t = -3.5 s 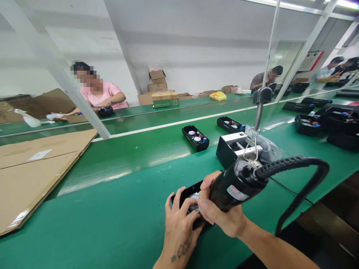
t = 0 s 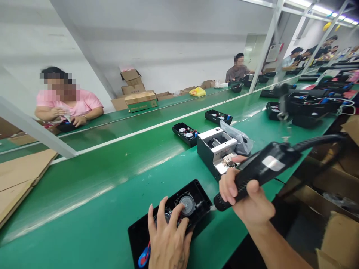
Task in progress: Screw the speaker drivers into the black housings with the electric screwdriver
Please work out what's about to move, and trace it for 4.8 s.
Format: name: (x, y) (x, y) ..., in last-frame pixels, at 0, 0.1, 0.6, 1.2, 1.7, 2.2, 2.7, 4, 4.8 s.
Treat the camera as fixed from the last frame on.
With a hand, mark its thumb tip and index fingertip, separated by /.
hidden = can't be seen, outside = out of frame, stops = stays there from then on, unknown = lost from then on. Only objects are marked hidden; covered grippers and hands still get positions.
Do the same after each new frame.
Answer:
black electric screwdriver: (257, 173) (266, 170) (284, 137) (260, 171) (227, 183) (224, 184) (229, 185) (199, 204) (228, 153)
black speaker housing with two drivers: (170, 221) (170, 220) (169, 217) (171, 220) (171, 220) (171, 219) (170, 220) (168, 215) (166, 206)
left hand: (191, 225)/(189, 223) (191, 226)/(189, 223) (184, 221)/(187, 218) (187, 221)/(188, 223) (184, 221)/(190, 218) (184, 221)/(190, 216) (185, 222)/(190, 218) (183, 215)/(190, 201) (141, 235)/(142, 235)
right hand: (253, 179)/(238, 161) (248, 175)/(243, 159) (253, 138)/(259, 132) (236, 179)/(236, 166) (199, 195)/(203, 182) (196, 197)/(200, 185) (200, 195)/(204, 184) (171, 221)/(178, 203) (226, 193)/(228, 182)

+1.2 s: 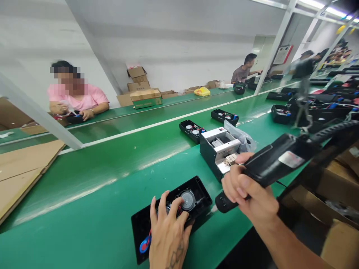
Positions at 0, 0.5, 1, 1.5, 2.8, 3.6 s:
black electric screwdriver: (263, 170) (229, 180) (226, 181) (231, 182) (201, 199) (230, 153)
black speaker housing with two drivers: (172, 214) (171, 214) (171, 214) (171, 214) (169, 210) (167, 201)
left hand: (187, 217)/(187, 219) (184, 217)/(190, 214) (184, 216)/(190, 212) (185, 217)/(190, 214) (183, 210)/(190, 198) (142, 227)/(142, 227)
right hand: (239, 175)/(239, 164) (202, 190)/(206, 178) (199, 192)/(203, 180) (202, 190)/(207, 179) (173, 213)/(181, 197) (226, 192)/(229, 181)

